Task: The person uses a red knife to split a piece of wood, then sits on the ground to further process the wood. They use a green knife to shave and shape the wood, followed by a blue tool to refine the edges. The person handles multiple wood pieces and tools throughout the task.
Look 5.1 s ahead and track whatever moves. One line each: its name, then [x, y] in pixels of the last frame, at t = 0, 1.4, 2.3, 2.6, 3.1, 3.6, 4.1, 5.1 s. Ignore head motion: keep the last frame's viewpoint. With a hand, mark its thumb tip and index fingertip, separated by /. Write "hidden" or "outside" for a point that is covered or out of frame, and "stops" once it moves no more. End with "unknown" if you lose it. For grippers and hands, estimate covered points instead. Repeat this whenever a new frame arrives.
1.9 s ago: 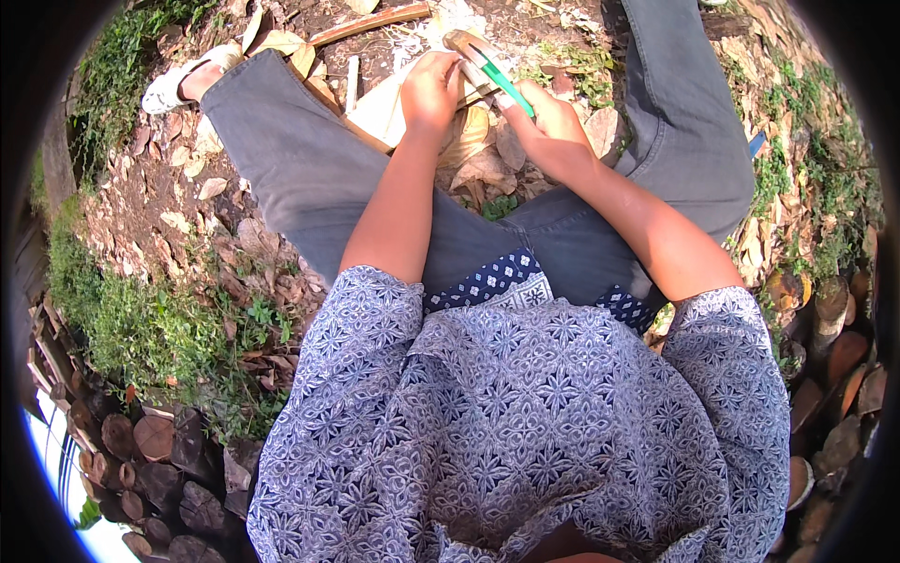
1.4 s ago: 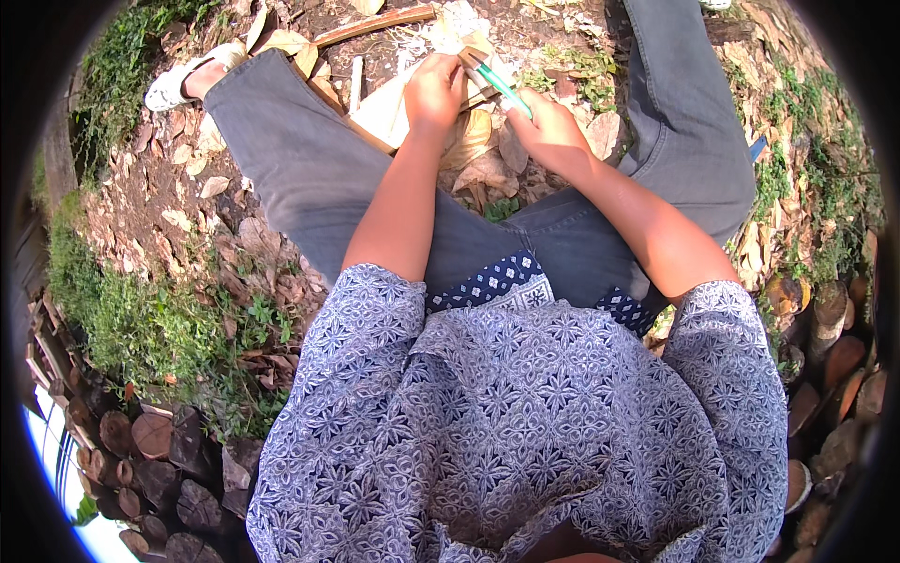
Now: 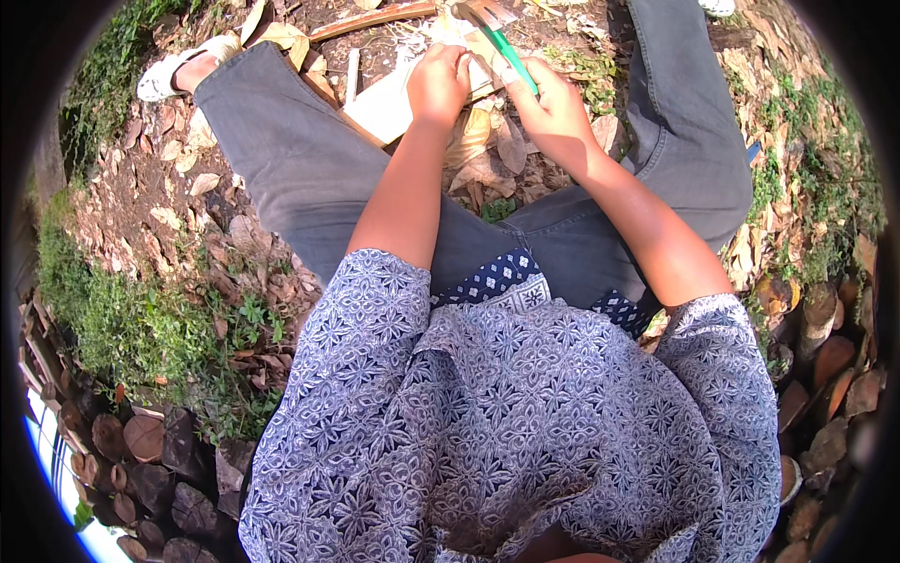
left hand: [467, 59]/[462, 56] [485, 87]/[457, 45] [486, 81]/[449, 33] stops
right hand: [509, 82]/[509, 74] [517, 86]/[512, 80] [521, 87]/[516, 78] [521, 81]/[512, 79] [533, 83]/[518, 98] [513, 94]/[514, 96] [519, 77]/[515, 76] [517, 82]/[515, 78]

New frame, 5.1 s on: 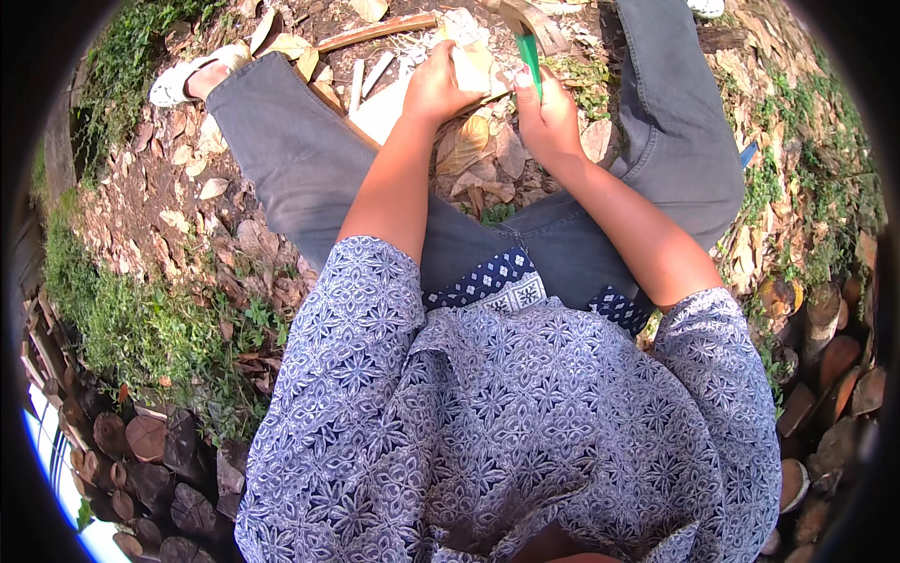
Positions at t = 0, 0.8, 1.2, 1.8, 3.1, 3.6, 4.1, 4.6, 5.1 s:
green-handled claw hammer: [536, 79] [513, 83] [522, 71] [515, 96] [539, 75] [509, 77] [511, 80] [516, 44] [509, 92]
right hand: [512, 89]/[510, 85] [507, 90]/[508, 91] [505, 77]/[504, 76] [508, 100]/[512, 112] [518, 91]/[512, 88] [504, 86]/[504, 90] [507, 88]/[507, 94] [511, 54]/[506, 60] [508, 101]/[515, 105]

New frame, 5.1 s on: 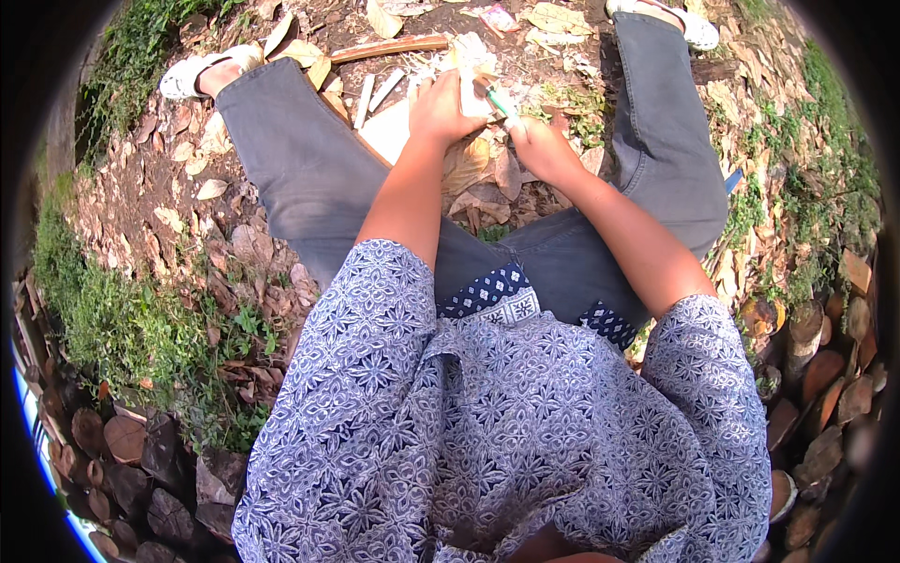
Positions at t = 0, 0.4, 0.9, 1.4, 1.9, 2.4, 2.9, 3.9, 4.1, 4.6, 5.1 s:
green-handled claw hammer: [512, 117] [512, 112] [552, 96] [522, 104] [523, 97] [527, 112] [505, 117] [511, 105] [515, 101] [480, 138] [516, 91]
pale wooden plank: [401, 121] [399, 122] [442, 107] [436, 111] [398, 103] [427, 135] [429, 120] stops
left hand: [484, 115]/[459, 74] [481, 119]/[457, 77] [475, 122]/[451, 71] [460, 139]/[424, 61] [391, 74]/[418, 32] [446, 76]/[447, 91] [450, 119]/[409, 75] [453, 132]/[417, 90] [456, 134]/[420, 93] [453, 134]/[414, 89] [453, 134]/[412, 89]
right hand: [511, 126]/[516, 130] [515, 120]/[518, 126] [543, 88]/[531, 106] [505, 91]/[497, 109] [506, 83]/[496, 98] [513, 103]/[511, 116] [496, 125]/[496, 118] [508, 104]/[500, 110] [501, 108]/[497, 112] [482, 136]/[482, 142] [506, 99]/[497, 104]

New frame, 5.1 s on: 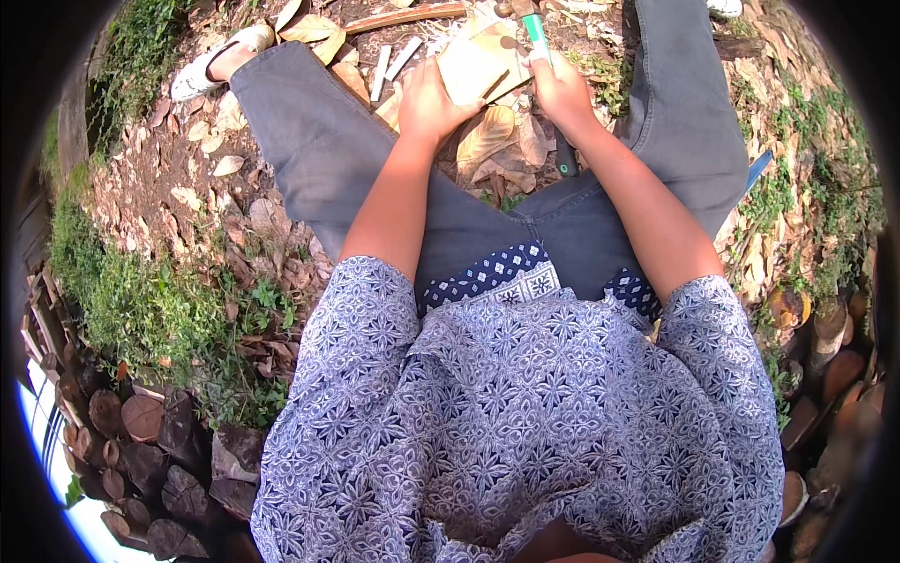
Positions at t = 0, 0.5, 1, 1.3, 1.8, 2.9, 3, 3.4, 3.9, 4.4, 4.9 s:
green-handled claw hammer: [541, 56] [518, 101] [534, 73] [600, 43] [542, 75] [545, 80] [546, 78] [550, 72] [535, 87] [579, 72] [558, 69]
left hand: [477, 101]/[433, 56] [479, 99]/[437, 54] [470, 97]/[436, 56] [447, 65]/[442, 51] [472, 81]/[453, 50] [488, 94]/[452, 50] [488, 93]/[452, 50] [486, 95]/[449, 53] [488, 95]/[451, 50] [499, 98]/[478, 36] [476, 76]/[457, 15]
right hand: [531, 64]/[522, 70] [516, 96]/[515, 102] [533, 76]/[524, 84] [591, 38]/[571, 38] [539, 77]/[534, 72] [540, 83]/[544, 83] [539, 84]/[543, 84] [537, 81]/[542, 78] [531, 95]/[535, 91] [565, 64]/[557, 70] [541, 58]/[537, 68]

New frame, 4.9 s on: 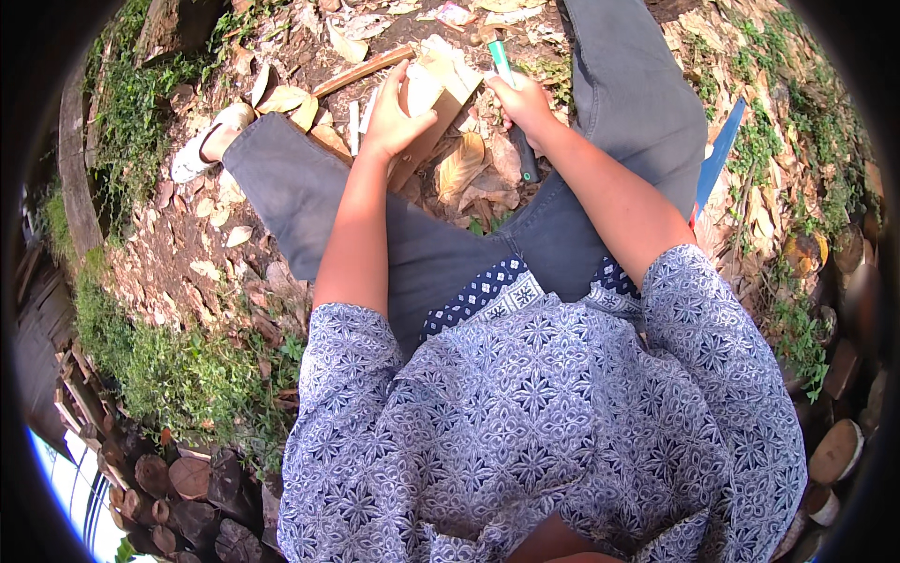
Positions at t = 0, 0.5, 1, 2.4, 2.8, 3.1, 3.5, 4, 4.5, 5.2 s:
green-handled claw hammer: [508, 84] [518, 86] [515, 86] [517, 93] [516, 96] [525, 91] [521, 93] [483, 76] [513, 66] [530, 64]
small pale wood strip: [353, 127] [353, 127] [353, 127] [351, 125] [357, 103] [408, 92] [406, 95] [390, 109] [388, 111] [400, 103]
left hand: [435, 113]/[403, 60] [463, 117]/[422, 67] [390, 111]/[372, 105] [366, 135]/[354, 130] [379, 113]/[369, 103] [416, 107]/[408, 96] [404, 113]/[396, 103] [394, 122]/[386, 115] [401, 121]/[394, 112] [409, 115]/[400, 106]
right hand: [490, 79]/[490, 89] [499, 83]/[504, 96] [501, 85]/[498, 95] [494, 96]/[501, 101] [495, 95]/[502, 101] [503, 88]/[510, 96] [497, 87]/[505, 96] [477, 78]/[479, 81] [512, 66]/[512, 60] [522, 60]/[519, 65]

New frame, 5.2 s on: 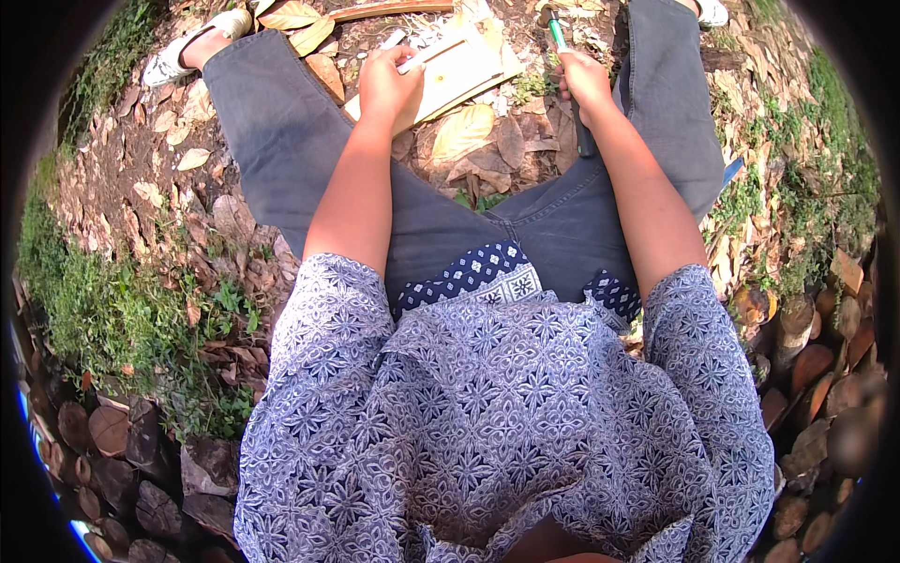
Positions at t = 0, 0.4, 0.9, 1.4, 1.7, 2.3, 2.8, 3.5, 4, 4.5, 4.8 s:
green-handled claw hammer: [565, 59] [552, 62] [540, 83] stops
small pale wood strip: [430, 51] [434, 53] [439, 65] [438, 156] [423, 134] [254, 42] [128, 243] [220, 72] [289, 129] [323, 100] [374, 55]
blue-handled file: hidden hidden hidden hidden hidden hidden hidden [364, 172] [408, 187] [466, 135] [545, 131]
left hand: [420, 67]/[413, 56] [432, 69]/[410, 42] [424, 55]/[421, 44] [445, 130]/[455, 130] [428, 81]/[432, 102] outside/[227, 15] [84, 238]/[109, 235] [197, 68]/[237, 72] [267, 105]/[302, 77] [332, 108]/[352, 90] [381, 69]/[372, 59]
right hand: [559, 52]/[552, 56] [547, 57]/[541, 63] [540, 78]/[540, 68] [712, 168]/[704, 151] [672, 257]/[668, 255] [596, 187]/[596, 185] [774, 192]/[775, 180] [382, 165]/[359, 145] [411, 183]/[409, 176] [503, 153]/[502, 128] [573, 185]/[552, 133]

